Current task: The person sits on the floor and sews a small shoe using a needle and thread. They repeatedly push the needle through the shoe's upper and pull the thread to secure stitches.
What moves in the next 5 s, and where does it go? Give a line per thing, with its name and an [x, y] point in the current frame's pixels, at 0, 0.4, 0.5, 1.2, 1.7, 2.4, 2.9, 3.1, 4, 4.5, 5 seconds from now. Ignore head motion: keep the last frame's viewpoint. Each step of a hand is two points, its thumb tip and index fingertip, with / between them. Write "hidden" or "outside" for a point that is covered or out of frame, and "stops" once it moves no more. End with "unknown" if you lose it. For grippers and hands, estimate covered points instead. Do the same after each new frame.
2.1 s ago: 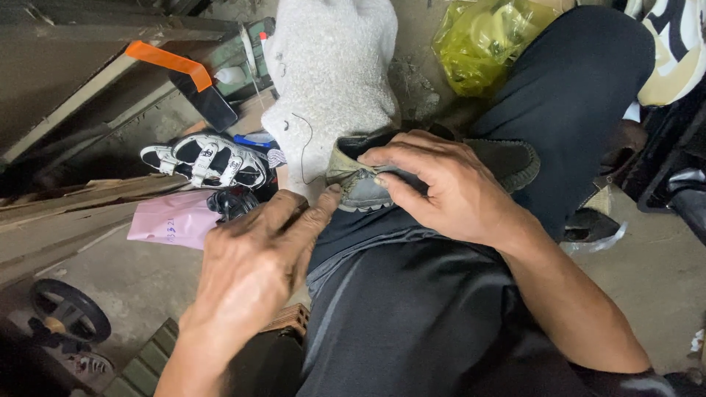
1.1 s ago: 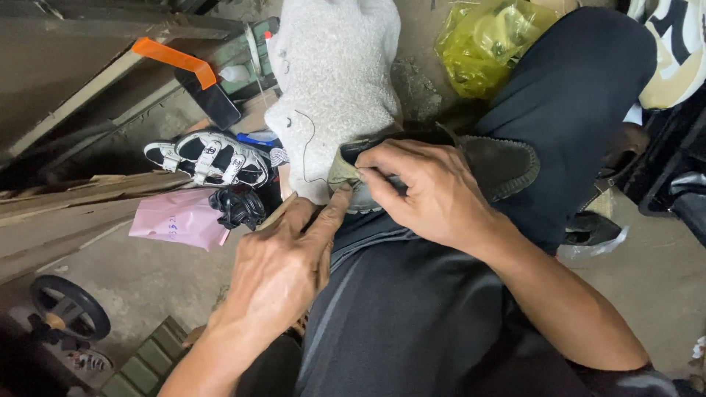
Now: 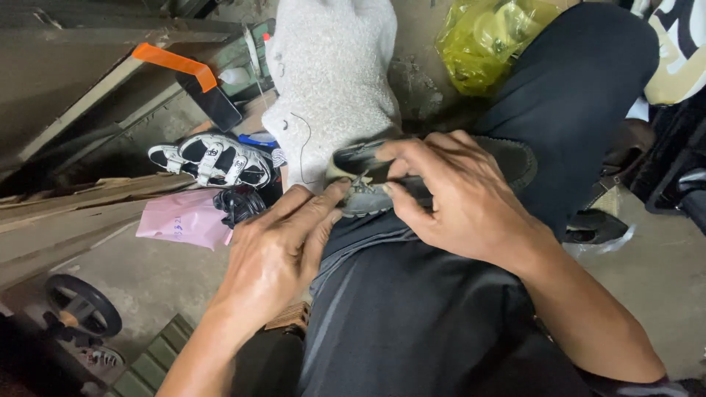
metal sewing needle: hidden [355, 199] [354, 199] [345, 195] [339, 197] [340, 195] [346, 192] [349, 190] hidden hidden hidden
left hand: [335, 215]/[345, 183] [330, 233]/[346, 201] [324, 238]/[342, 204] [325, 229]/[336, 197] [317, 232]/[333, 197] [310, 236]/[323, 209] [321, 232]/[331, 197] [321, 233]/[332, 197] [315, 225]/[348, 191] [321, 223]/[355, 183] [329, 221]/[354, 184]
right hand: [390, 187]/[383, 161] [384, 195]/[380, 187] [384, 193]/[380, 187] [382, 194]/[377, 184] [379, 190]/[372, 180] [376, 188]/[375, 178] [371, 186]/[374, 182] [370, 184]/[374, 182] [377, 182]/[376, 183] [379, 179]/[379, 181] [377, 178]/[379, 177]

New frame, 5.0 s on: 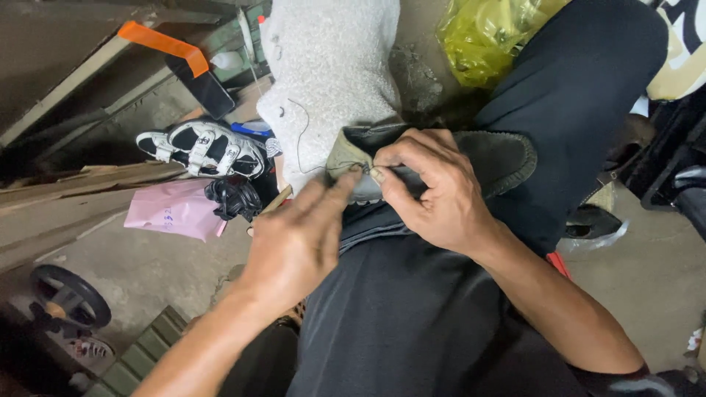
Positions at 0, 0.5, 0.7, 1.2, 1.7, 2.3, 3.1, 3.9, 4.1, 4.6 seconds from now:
left hand: [327, 214]/[354, 176] [323, 210]/[350, 172] [340, 213]/[352, 172] [340, 203]/[357, 169] [336, 195]/[360, 169] [341, 201]/[357, 169] [333, 209]/[348, 181] [324, 213]/[352, 175] [323, 208]/[355, 178] [303, 205]/[345, 176]
right hand: [378, 170]/[380, 169] [373, 164]/[368, 155] [370, 163]/[366, 157] [373, 157]/[366, 155] [372, 155]/[368, 155] [372, 156]/[368, 156] [377, 185]/[366, 160] [386, 181]/[377, 162] [390, 181]/[374, 164] [376, 191]/[376, 166]

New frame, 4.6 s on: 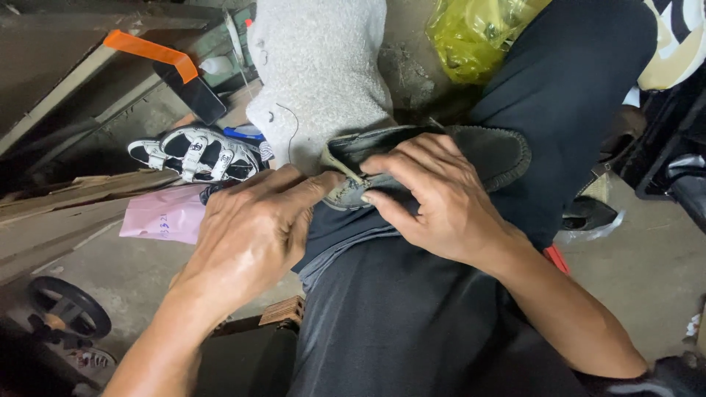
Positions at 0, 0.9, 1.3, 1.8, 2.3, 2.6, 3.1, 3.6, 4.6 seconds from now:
left hand: [295, 211]/[336, 180] [306, 210]/[340, 176] [293, 205]/[337, 176] [285, 209]/[337, 187] [315, 190]/[345, 179] [308, 170]/[347, 168] [332, 156]/[353, 159] [319, 175]/[326, 186] [329, 185]/[329, 186]
right hand: [367, 194]/[367, 169] [368, 181]/[364, 183] [410, 167]/[402, 162] [372, 191]/[371, 178] [381, 180]/[367, 181] [382, 172]/[365, 173] [383, 161]/[366, 163] [383, 169]/[363, 171] [388, 182]/[365, 182]

